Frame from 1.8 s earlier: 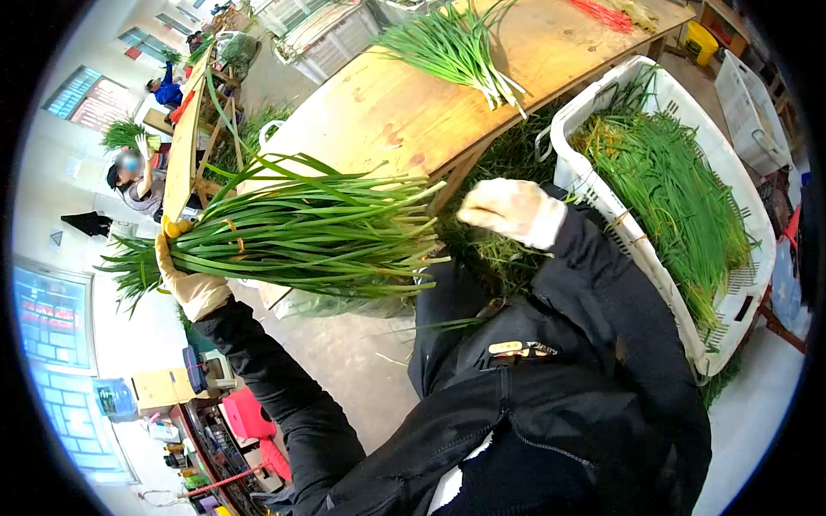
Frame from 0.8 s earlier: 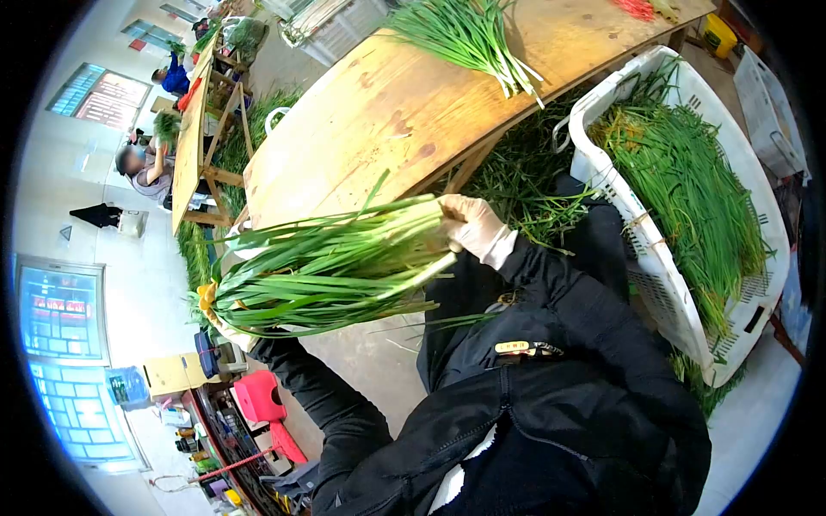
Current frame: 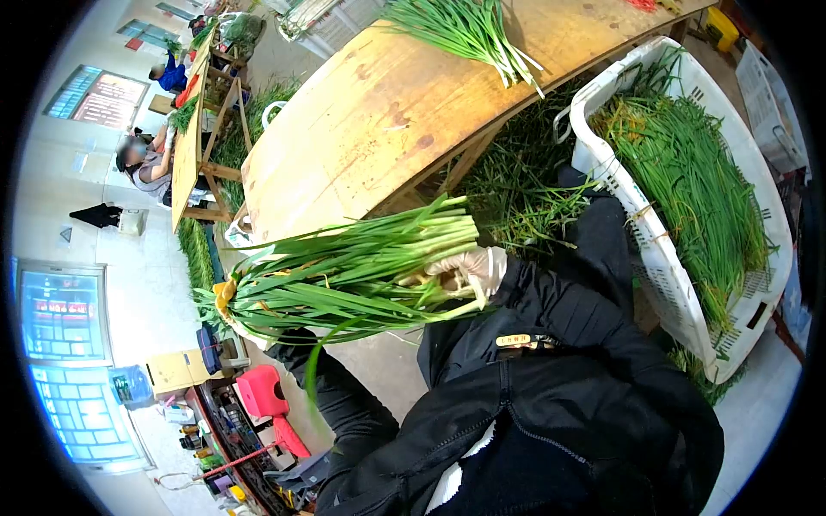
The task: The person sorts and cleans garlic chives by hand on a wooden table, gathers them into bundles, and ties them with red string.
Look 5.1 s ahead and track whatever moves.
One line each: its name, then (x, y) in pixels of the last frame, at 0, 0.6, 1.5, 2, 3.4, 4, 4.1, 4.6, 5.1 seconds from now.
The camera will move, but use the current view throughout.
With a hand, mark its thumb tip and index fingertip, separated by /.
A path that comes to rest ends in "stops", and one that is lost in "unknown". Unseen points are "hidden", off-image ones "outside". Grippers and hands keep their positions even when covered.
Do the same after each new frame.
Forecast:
large bunch of garlic chives: (342, 277) (303, 316) (303, 330) (310, 334) (310, 349) (315, 353) (316, 349) (315, 345) (309, 335)
left hand: (234, 316)/(220, 298) (219, 356)/(204, 342) (185, 364)/(191, 374) (178, 368)/(190, 387) (182, 401)/(198, 423) (196, 408)/(204, 415) (197, 404)/(206, 413) (200, 397)/(212, 416) (185, 382)/(199, 403)
right hand: (430, 256)/(418, 250) (538, 222)/(528, 199) (545, 241)/(541, 231) (420, 301)/(404, 284) (509, 224)/(508, 217) (443, 285)/(429, 279) (446, 282)/(437, 272) (481, 266)/(471, 258) (405, 248)/(407, 254)

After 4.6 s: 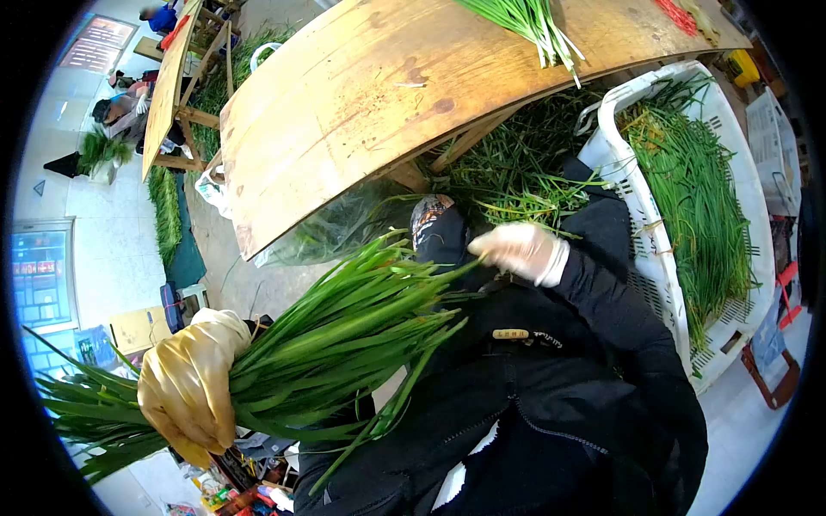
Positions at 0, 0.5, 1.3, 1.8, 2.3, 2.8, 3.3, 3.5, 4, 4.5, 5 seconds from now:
large bunch of garlic chives: (312, 351) (304, 337) (302, 301) (336, 244) (262, 307) (359, 103) (391, 84) (389, 80) (388, 83) (404, 48) (383, 75)
left hand: (173, 427)/(191, 449) (152, 408)/(172, 432) (138, 291)/(149, 300) (175, 204)/(190, 189) (93, 260)/(105, 271) (244, 7)/(259, 11) (361, 135)/(308, 124) (381, 142)/(316, 118) (354, 128)/(323, 133) (358, 75)/(355, 68) (349, 129)/(329, 115)
right hand: (492, 256)/(481, 245) (408, 224)/(407, 230) (491, 205)/(490, 202) (507, 204)/(510, 199) (351, 127)/(349, 120) (561, 178)/(547, 178) (466, 90)/(487, 43) (439, 115)/(448, 46) (415, 107)/(449, 63) (452, 70)/(448, 42) (379, 60)/(371, 54)

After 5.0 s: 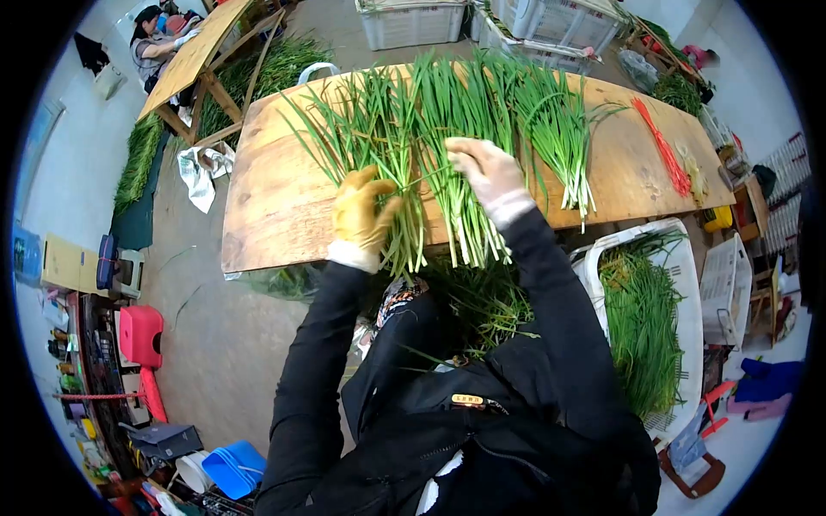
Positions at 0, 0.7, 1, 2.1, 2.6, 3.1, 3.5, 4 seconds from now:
left hand: (398, 202)/(386, 181) (433, 240)/(405, 181) (434, 233)/(431, 199) (439, 192)/(438, 179) (462, 196)/(452, 163) (557, 303)/(538, 258) (537, 266)/(533, 227) (494, 216)/(487, 187)
right hand: (459, 159)/(451, 148) (466, 16)/(467, 5) (413, 147)/(408, 139) (476, 180)/(460, 156) (539, 340)/(530, 338) (693, 256)/(691, 226) unknown

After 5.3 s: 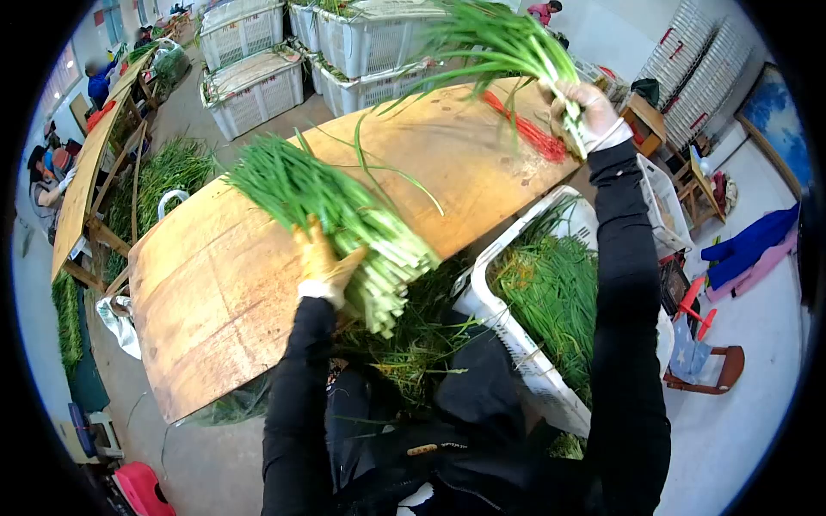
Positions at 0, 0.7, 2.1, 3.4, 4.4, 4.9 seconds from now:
large bunch of garlic chives: (338, 219) (348, 199) stops
small bunch of cleaned garlic chives: (523, 52) (187, 197) (161, 321) stops
handful of garlic chive stalks: hidden hidden hidden (299, 295) (282, 323) (280, 317)
few loose garlic chive stalks: hidden hidden (310, 253) (299, 270) (310, 256) (305, 294)
left hand: (365, 249)/(307, 209) (318, 461)/(340, 432) (335, 368)/(340, 347) (337, 366)/(353, 358) (315, 372)/(327, 349) (311, 375)/(329, 359)
right hand: (568, 85)/(543, 77) (212, 276)/(208, 234) (368, 296)/(365, 260) (296, 210)/(302, 208) (383, 261)/(386, 264) (383, 283)/(388, 250)

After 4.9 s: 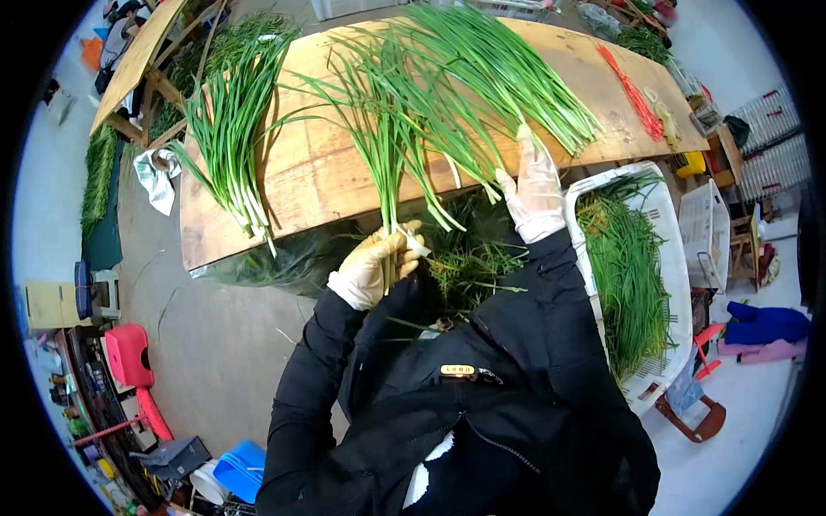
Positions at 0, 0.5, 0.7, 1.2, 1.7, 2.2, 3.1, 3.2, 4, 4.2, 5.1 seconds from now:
handful of garlic chive stalks: (383, 161) (375, 157) (370, 156) (362, 157) (387, 162) (355, 172) (304, 172) (314, 165) (300, 155) stops
few loose garlic chive stalks: (452, 129) (452, 129) (452, 129) (452, 129) (452, 129) (452, 129) (432, 119) (457, 130) stops
garlic chive stalk with yellow leaf: hidden hidden hidden hidden hidden hidden hidden hidden (497, 229) (489, 234) (437, 220)
left hand: (398, 232)/(417, 224) (392, 215)/(406, 231) (384, 214)/(398, 217) (384, 212)/(397, 208) (417, 216)/(416, 215) (372, 235)/(384, 230) (323, 236)/(338, 215) (336, 230)/(360, 217) (449, 273)/(467, 257) (509, 249)/(530, 258) (469, 261)/(488, 251)
right hand: (504, 162)/(522, 131) (471, 190)/(462, 203) (504, 320)/(510, 314) (448, 211)/(427, 225) (421, 257)/(434, 255) (393, 197)/(409, 172) (444, 96)/(451, 96) (493, 49)/(485, 48) (563, 165)/(546, 165) (579, 213)/(559, 210) (492, 285)/(501, 286)

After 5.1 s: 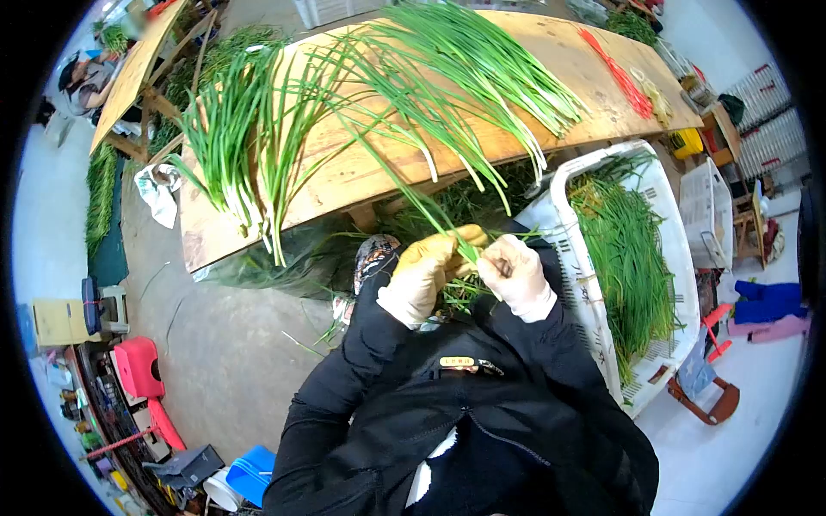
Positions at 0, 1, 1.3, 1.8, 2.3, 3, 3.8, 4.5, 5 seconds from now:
handful of garlic chive stalks: (287, 152) (281, 132) (293, 125) (282, 123) (296, 136) stops
few loose garlic chive stalks: (445, 126) (445, 126) (434, 112) hidden hidden hidden hidden hidden hidden
single garlic chive stalk: hidden hidden hidden hidden (459, 159) (397, 158) hidden hidden hidden
single garlic chive stalk: hidden hidden hidden hidden hidden hidden hidden (477, 161) (447, 179)
left hand: (451, 240)/(473, 232) (286, 164)/(254, 139) (294, 182)/(251, 150) (292, 145)/(284, 133) (437, 186)/(434, 163) (433, 176)/(425, 168) (299, 132)/(275, 113) (485, 167)/(498, 165) (447, 217)/(455, 208)
right hand: (480, 265)/(489, 266) (524, 261)/(525, 249) (423, 175)/(446, 167) (501, 108)/(495, 115) (439, 219)/(438, 222) (453, 285)/(470, 272) (509, 231)/(508, 218) (436, 129)/(444, 132) (517, 155)/(527, 146)

